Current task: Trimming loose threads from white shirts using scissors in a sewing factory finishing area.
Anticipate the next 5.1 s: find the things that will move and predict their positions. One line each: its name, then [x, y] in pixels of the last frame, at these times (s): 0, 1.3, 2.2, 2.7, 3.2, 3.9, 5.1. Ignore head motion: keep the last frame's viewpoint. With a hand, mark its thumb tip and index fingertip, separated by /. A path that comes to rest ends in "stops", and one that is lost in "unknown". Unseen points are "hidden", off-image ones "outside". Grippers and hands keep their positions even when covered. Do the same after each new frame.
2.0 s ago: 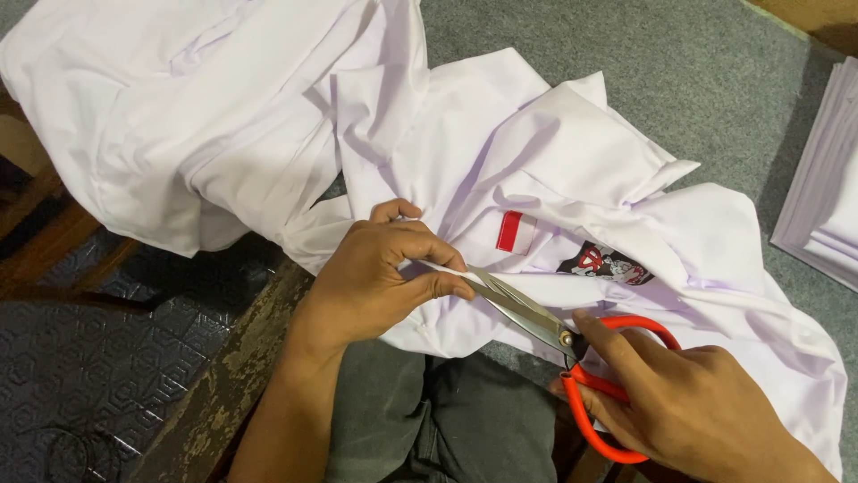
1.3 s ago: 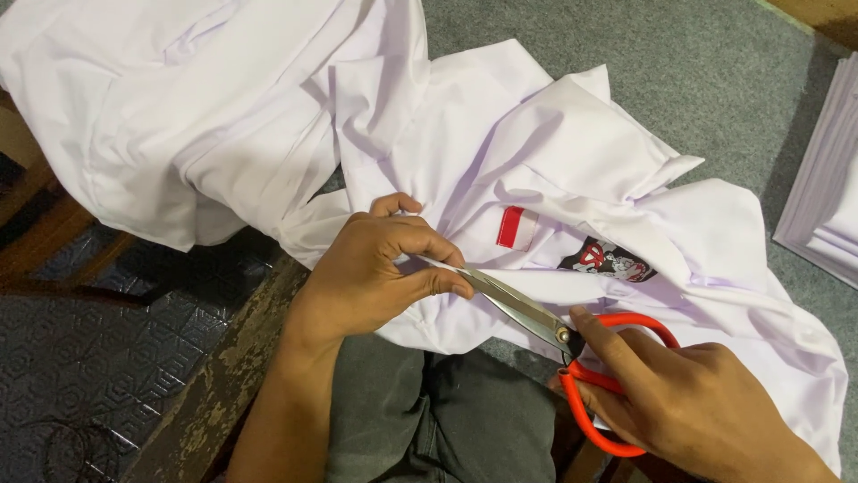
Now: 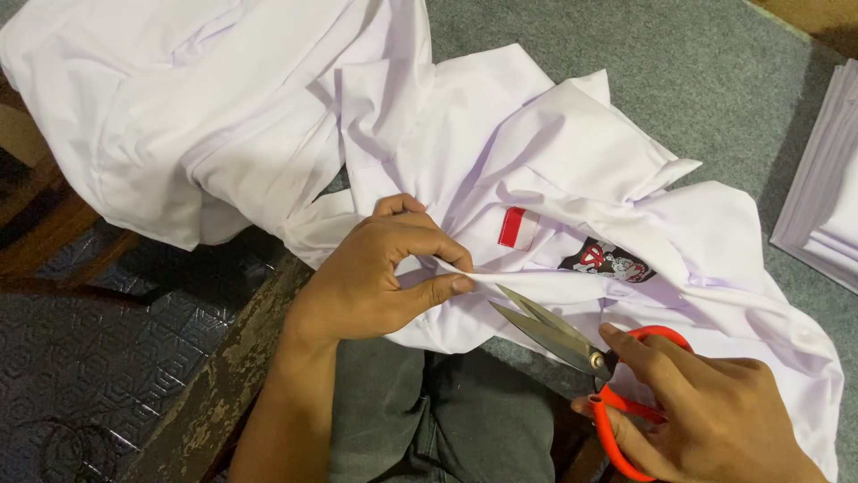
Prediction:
red-handled scissors: [597, 361] outside outside outside outside [517, 479] [644, 450]
white shirt: [568, 225] [573, 274] [653, 304] [623, 285] [683, 268] [712, 291] [657, 255]
left hand: [472, 291]/[470, 273] [351, 352]/[342, 314] [606, 190]/[631, 86] [794, 201]/outside outside [528, 253]/[516, 170] [514, 308]/[522, 268]
right hand: [602, 401]/[615, 333] outside outside outside outside outside/[514, 472] outside/[610, 479]

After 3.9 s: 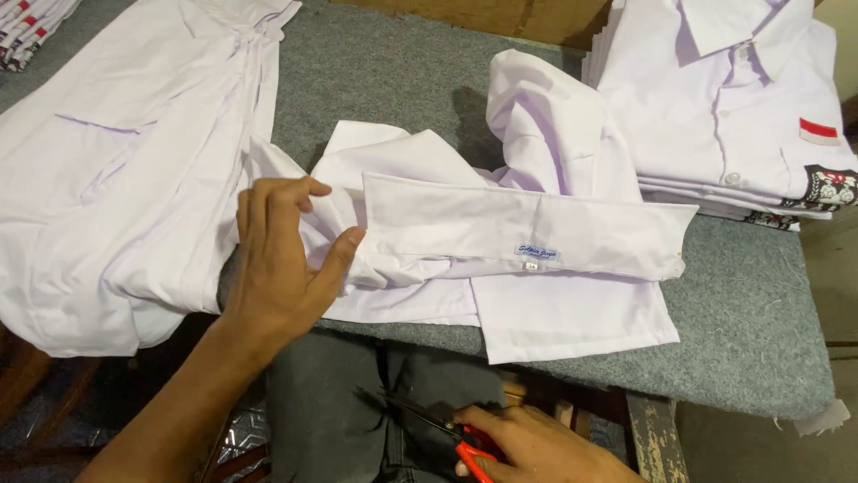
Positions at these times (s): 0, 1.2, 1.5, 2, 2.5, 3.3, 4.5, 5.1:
red-handled scissors: [452, 429] [529, 362] [462, 383] [469, 403] [463, 409] [448, 420] [444, 412] [438, 409]
white shirt: [483, 221] [458, 214] [458, 216] [454, 223] [448, 223] [451, 219] [437, 227] [436, 228]
left hand: [358, 237]/[329, 187] [386, 286]/[376, 254] [375, 273]/[373, 242] [384, 298]/[386, 257] [381, 285]/[351, 212] [387, 297]/[399, 278] [397, 300]/[406, 298] [402, 303]/[408, 300]
right hand: [456, 464]/[453, 428] [578, 371]/[509, 393] [492, 387]/[443, 401] [501, 410]/[446, 404] [468, 451]/[440, 395] [446, 466]/[431, 420] [458, 433]/[425, 421] [445, 433]/[421, 422]

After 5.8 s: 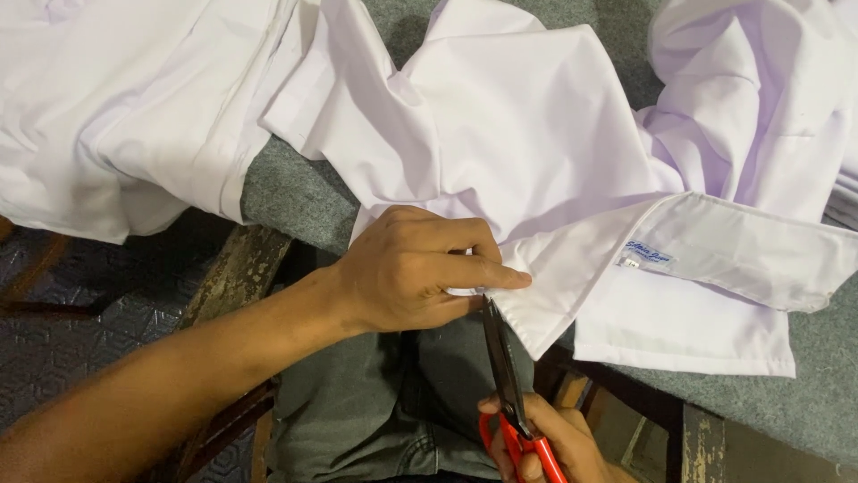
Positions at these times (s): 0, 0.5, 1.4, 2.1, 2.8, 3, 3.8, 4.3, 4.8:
red-handled scissors: [511, 409] [513, 411] [521, 456] [533, 453] [517, 473] [504, 471] [534, 453] [600, 459] outside
white shirt: [571, 178] [571, 180] [605, 187] [581, 181] [611, 216] [573, 212] stops
left hand: [498, 274]/[525, 277] [495, 272]/[525, 278] [488, 228]/[485, 222] [411, 148]/[405, 41] [511, 350]/[537, 347] [466, 363]/[503, 342] [445, 400]/[454, 376] [450, 424]/[470, 394] [690, 327]/[712, 345]
right hand: [513, 438]/[488, 402] [527, 454]/[479, 411] outside/[496, 438] outside/[512, 434] outside outside outside/[500, 468] outside/[564, 461] outside

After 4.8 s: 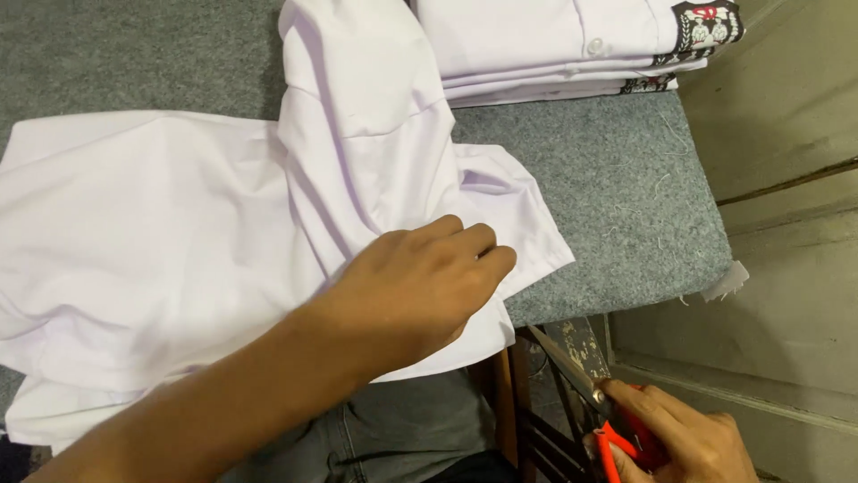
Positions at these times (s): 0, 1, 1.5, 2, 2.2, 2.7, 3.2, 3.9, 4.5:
red-handled scissors: [598, 398] [577, 353] [577, 351] [587, 351] [594, 356] [580, 350] stops
white shirt: [268, 248] [285, 241] stops
left hand: [448, 281]/[473, 285] [491, 252]/[479, 273] [496, 255]/[484, 273] [497, 268]/[493, 274] [499, 267]/[492, 277] [486, 258]/[485, 273] [490, 256]/[487, 271] [492, 257]/[487, 269] [486, 264]/[486, 272]
right hand: [602, 429]/[601, 386] [587, 405]/[584, 342] [586, 401]/[582, 337] [601, 400]/[594, 337] [606, 403]/[600, 339] [598, 401]/[589, 338] [596, 391]/[590, 331] [593, 401]/[583, 341] [592, 389]/[592, 327]

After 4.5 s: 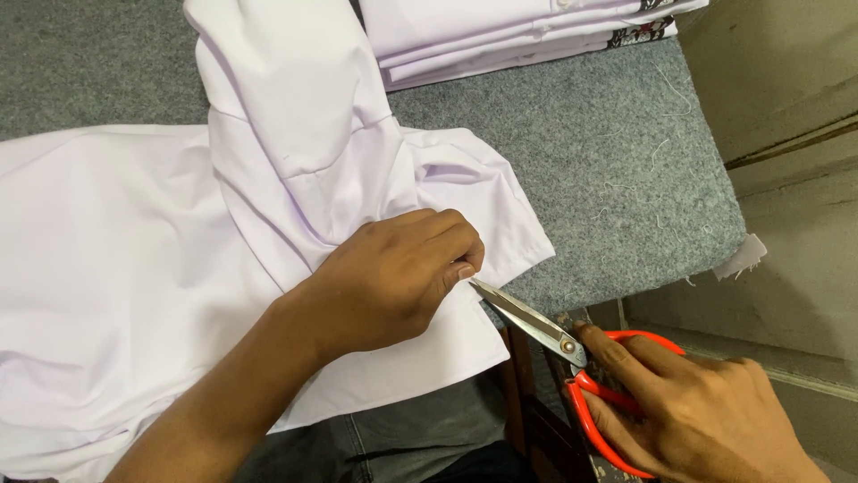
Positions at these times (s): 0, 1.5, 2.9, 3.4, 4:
red-handled scissors: [568, 346] [564, 350] [628, 238] [608, 212] [608, 212]
white shirt: [225, 268] [228, 281] [205, 287] stops
left hand: [455, 266]/[455, 275] [451, 266]/[449, 278] [473, 400]/[451, 371] [312, 429]/[349, 411] outside/[170, 447]
right hand: [586, 390]/[584, 323] [583, 401]/[579, 336] [622, 298]/[651, 247] [581, 310]/[582, 259] [499, 359]/[423, 354]

